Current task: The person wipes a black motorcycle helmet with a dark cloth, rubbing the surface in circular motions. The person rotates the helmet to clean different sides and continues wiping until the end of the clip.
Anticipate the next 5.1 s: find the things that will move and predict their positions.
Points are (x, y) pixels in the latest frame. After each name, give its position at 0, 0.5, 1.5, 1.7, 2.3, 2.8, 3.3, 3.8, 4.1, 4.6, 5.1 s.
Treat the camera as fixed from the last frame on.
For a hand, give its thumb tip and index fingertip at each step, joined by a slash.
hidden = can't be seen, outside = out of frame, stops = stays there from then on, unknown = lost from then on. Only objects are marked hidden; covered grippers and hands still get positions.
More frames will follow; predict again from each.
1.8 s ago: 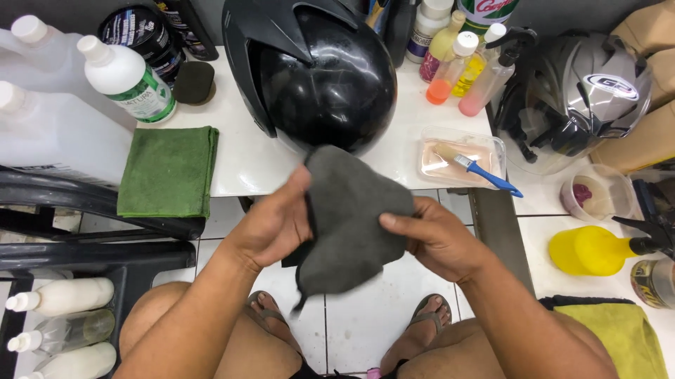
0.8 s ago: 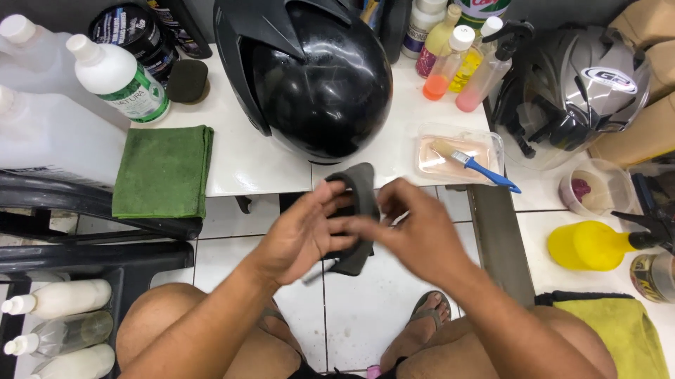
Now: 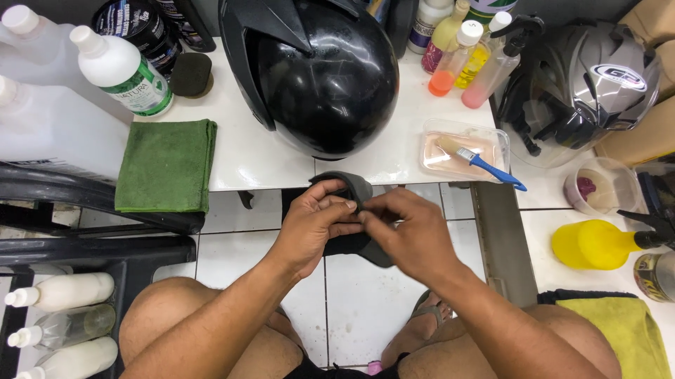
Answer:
dark gray cloth: (356, 216) (349, 196) (368, 200) (369, 204) (375, 199) (365, 199) (366, 195) (362, 196) (356, 185) (404, 180) (414, 33)
left hand: (356, 205)/(354, 185) (326, 189)/(333, 165) (325, 206)/(334, 188) (327, 205)/(332, 193) (329, 195)/(343, 202) (347, 209)/(349, 188) (346, 227)/(344, 170) (342, 209)/(337, 194) (371, 220)/(362, 209) (398, 254)/(382, 197) outside
right hand: (362, 215)/(363, 207) (389, 171)/(393, 170) (408, 216)/(398, 191) (406, 209)/(404, 190) (408, 180)/(404, 160) (388, 206)/(386, 171) (388, 230)/(386, 167) (400, 206)/(394, 179) (402, 174)/(380, 187) (423, 160)/(391, 164) (403, 51)/(430, 9)

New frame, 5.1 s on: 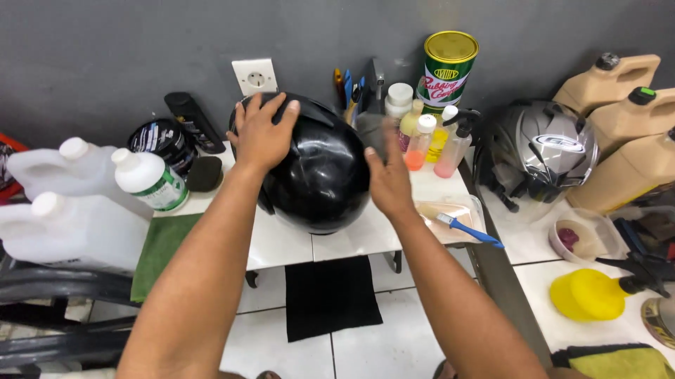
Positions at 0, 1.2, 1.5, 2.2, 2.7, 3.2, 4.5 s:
dark gray cloth: (374, 135) (357, 158) (364, 215) (397, 235) (336, 149) (329, 150) (363, 177)
glossy black motorcycle helmet: (306, 160) (301, 164) (308, 164) (293, 183) (297, 178) (295, 179) (297, 173)
left hand: (299, 102)/(285, 97) (301, 119)/(287, 101) (304, 118)/(289, 103) (282, 140)/(292, 121) (308, 140)/(276, 121) (312, 145)/(274, 122) (310, 138)/(271, 114)
right hand: (368, 148)/(385, 117) (363, 172)/(369, 153) (371, 208)/(357, 209) (414, 239)/(400, 224) (342, 158)/(340, 140) (334, 159)/(331, 138) (361, 191)/(359, 172)

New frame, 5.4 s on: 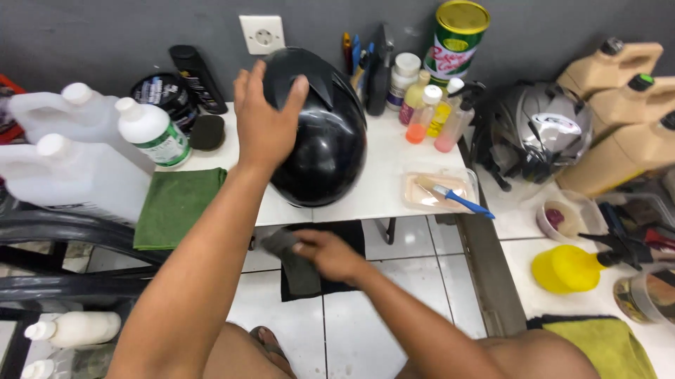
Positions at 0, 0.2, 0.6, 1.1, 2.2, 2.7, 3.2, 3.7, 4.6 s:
dark gray cloth: (294, 260) (318, 240) (294, 239) (238, 217) (156, 180) (174, 182) (156, 174) (163, 174) (174, 198)
dark round applicator pad: (207, 133) (207, 133) (207, 133) (207, 133) (207, 133) (207, 133) (200, 131) (189, 131) (302, 224)
left hand: (302, 84)/(262, 64) (301, 166)/(273, 152) (270, 201)/(284, 218) (238, 187)/(225, 186) (164, 168)/(169, 172) (195, 197)/(191, 188) (187, 176)/(182, 175) (180, 165)/(172, 169) (290, 215)/(283, 221)
right hand: (294, 247)/(284, 240) (320, 221)/(308, 210) (279, 240)/(288, 215) (249, 224)/(253, 190) (171, 144)/(172, 141) (214, 212)/(211, 205) (187, 153)/(197, 135) (193, 120)/(200, 125) (305, 222)/(306, 222)

